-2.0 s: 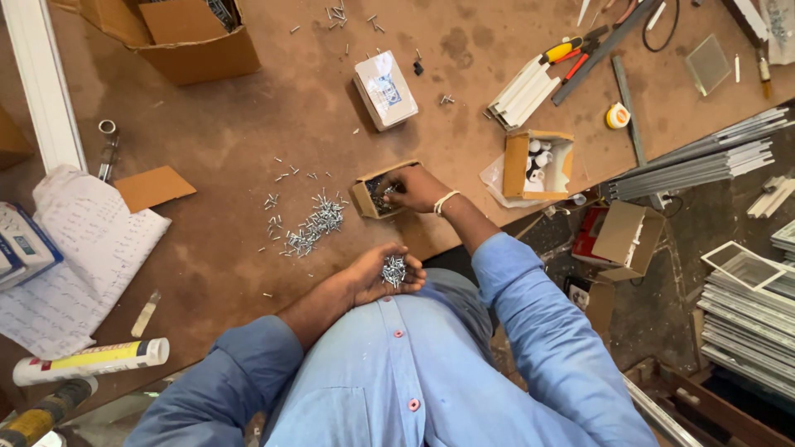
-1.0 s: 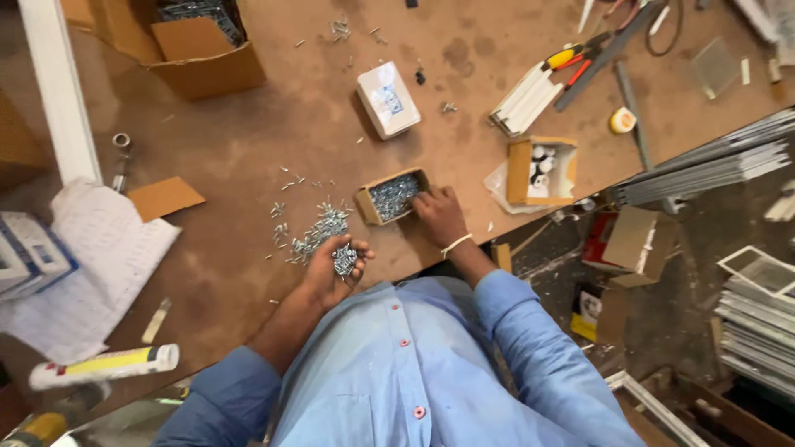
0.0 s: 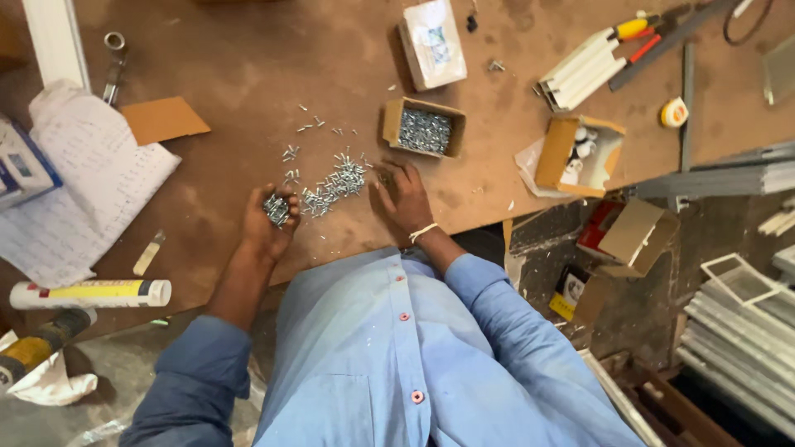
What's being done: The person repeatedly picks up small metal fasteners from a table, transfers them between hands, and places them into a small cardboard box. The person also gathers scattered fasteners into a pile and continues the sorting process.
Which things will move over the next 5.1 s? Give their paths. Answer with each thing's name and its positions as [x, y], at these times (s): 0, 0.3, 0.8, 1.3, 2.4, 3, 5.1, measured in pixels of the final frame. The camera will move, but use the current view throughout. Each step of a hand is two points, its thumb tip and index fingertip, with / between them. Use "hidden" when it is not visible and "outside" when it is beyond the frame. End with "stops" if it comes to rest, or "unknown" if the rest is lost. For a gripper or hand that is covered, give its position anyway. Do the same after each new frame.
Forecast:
handful of small silver screws: [276, 209] [254, 217] [245, 221] [241, 210] [239, 211] [242, 215] hidden
loose pile of silver screws: [335, 185] [316, 177] [285, 166] [286, 156] [291, 181] [295, 185] [342, 189]
left hand: [269, 180]/[286, 189] [241, 191]/[253, 195] [229, 194]/[252, 195] [224, 184]/[239, 183] [229, 182]/[245, 185] [232, 188]/[247, 191] [338, 244]/[338, 247]
right hand: [372, 185]/[377, 161] [330, 183]/[340, 137] [269, 150]/[256, 104] [287, 211]/[258, 190] [294, 206]/[270, 175] [294, 200]/[291, 188] [328, 294]/[344, 284]

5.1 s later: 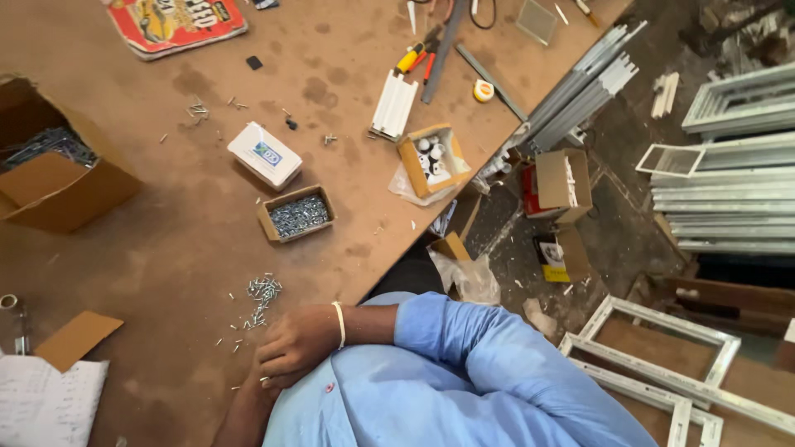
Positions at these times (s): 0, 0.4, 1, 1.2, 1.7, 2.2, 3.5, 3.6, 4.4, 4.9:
handful of small silver screws: hidden hidden [299, 337] [293, 345] [308, 333] [297, 335] [300, 336] [298, 335] [283, 298] [258, 308]
pinch of silver screws: hidden hidden hidden hidden [305, 298] [300, 195] [306, 182] hidden hidden hidden
left hand: [274, 341]/[277, 344] [285, 316]/[292, 318] [291, 308]/[311, 306] [289, 315]/[311, 303] [296, 307]/[313, 305] [287, 309]/[311, 303] [287, 312]/[312, 306] [286, 311]/[311, 304] [262, 280]/[290, 270] [236, 293]/[253, 281]
right hand: [269, 386]/[280, 368] [290, 367]/[278, 359] [301, 358]/[289, 317] [298, 354]/[282, 330] [307, 303]/[300, 291] [300, 198]/[301, 188] [316, 177]/[308, 169] [321, 173]/[316, 166] [304, 280]/[288, 285] [306, 269]/[290, 281]

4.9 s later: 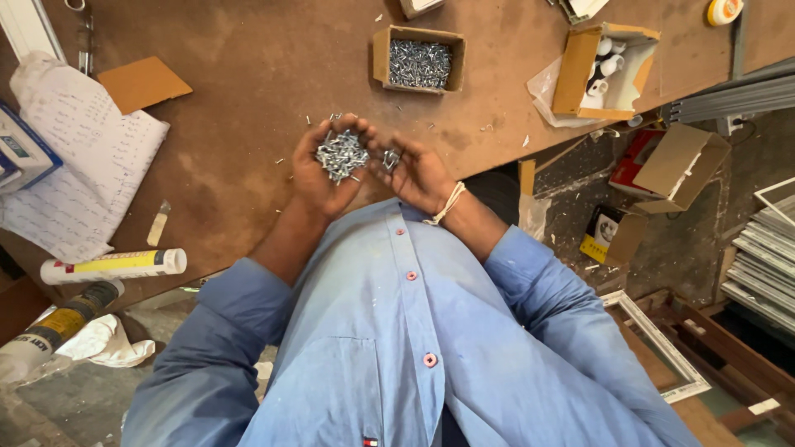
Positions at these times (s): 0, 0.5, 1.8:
handful of small silver screws: [340, 154] [320, 162] [340, 151]
small bunch of silver screws: [390, 159] [438, 67] hidden
left hand: [324, 124]/[348, 122] [302, 132]/[324, 130] [325, 119]/[355, 122]
right hand: [398, 133]/[376, 137] [449, 80]/[431, 36] [383, 137]/[356, 137]

